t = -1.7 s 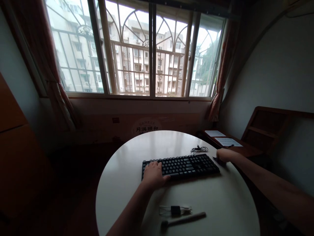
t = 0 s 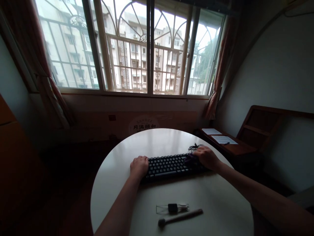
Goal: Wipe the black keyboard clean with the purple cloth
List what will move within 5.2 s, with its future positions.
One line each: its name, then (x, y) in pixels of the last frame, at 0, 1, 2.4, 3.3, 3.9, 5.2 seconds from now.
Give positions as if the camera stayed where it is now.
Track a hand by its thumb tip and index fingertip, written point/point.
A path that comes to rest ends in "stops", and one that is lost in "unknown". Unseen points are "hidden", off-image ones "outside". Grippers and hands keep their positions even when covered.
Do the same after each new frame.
purple cloth: (192, 157) (200, 156) (173, 164) (180, 160) (185, 156) (193, 153)
black keyboard: (173, 166) (174, 165) (179, 164) stops
left hand: (147, 158)/(147, 160) (150, 158)/(151, 158) (148, 158)/(150, 159) (147, 156)/(149, 158) (123, 152)/(131, 152) (135, 157)/(137, 156)
right hand: (199, 154)/(195, 156) (205, 163)/(200, 158) (172, 172)/(171, 159) (171, 169)/(162, 171) (189, 147)/(183, 148) (200, 144)/(193, 144)

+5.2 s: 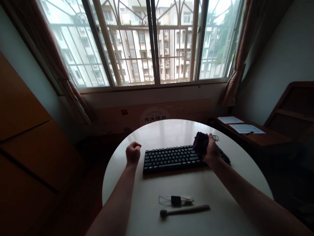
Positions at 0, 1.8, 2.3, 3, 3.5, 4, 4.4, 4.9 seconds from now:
purple cloth: (200, 144) hidden (198, 145) (194, 143) (193, 143) (198, 151) (205, 177) (201, 188)
left hand: (139, 148)/(141, 147) (169, 162)/(166, 150) (169, 163)/(167, 150) unknown

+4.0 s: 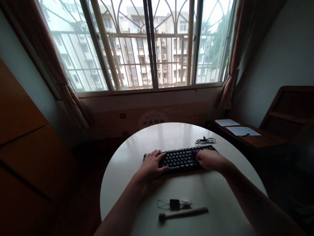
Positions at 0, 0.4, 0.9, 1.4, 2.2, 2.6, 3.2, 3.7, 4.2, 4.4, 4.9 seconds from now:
purple cloth: (196, 154) (201, 178) (198, 189) (201, 197) (201, 197) (201, 197) (201, 197) (204, 181) (201, 181) (200, 181) (174, 164)
wire keycap puller with black handle: (174, 204) (174, 204) (174, 204) (174, 204) (175, 204) (170, 195) (199, 142) (198, 143) (200, 144) (201, 143) (185, 160)
left hand: (169, 169)/(166, 154) (167, 164)/(164, 153) (157, 154)/(157, 150) (149, 150)/(149, 149) (149, 150)/(149, 150) (149, 150)/(150, 149) (176, 166)/(174, 167) (204, 206)/(196, 194) (199, 213)/(194, 201) (197, 210)/(195, 205) (173, 156)/(170, 161)
right hand: (200, 161)/(198, 164) (194, 172)/(188, 176) (197, 195)/(186, 189) (198, 144)/(194, 143) (180, 208)/(176, 203) (173, 198)/(172, 195) (198, 144)/(198, 145) (195, 144)/(197, 145) (198, 146)/(199, 144) (199, 146)/(197, 140) (181, 166)/(178, 159)

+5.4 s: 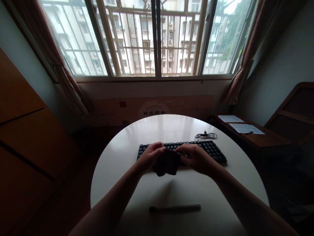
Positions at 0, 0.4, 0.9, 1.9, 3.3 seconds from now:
purple cloth: (167, 162) (172, 158) (172, 168) (180, 211) (180, 225)
wire keycap puller with black handle: (182, 153) (186, 146) hidden hidden (204, 136)
left hand: (167, 148)/(162, 154) (166, 151)/(162, 153) (165, 165)/(162, 166) (179, 204)/(174, 200) (165, 150)/(162, 153)
right hand: (182, 157)/(174, 155) (184, 150)/(179, 147) (188, 166)/(186, 166) (193, 165)/(187, 165) (204, 137)/(202, 137)

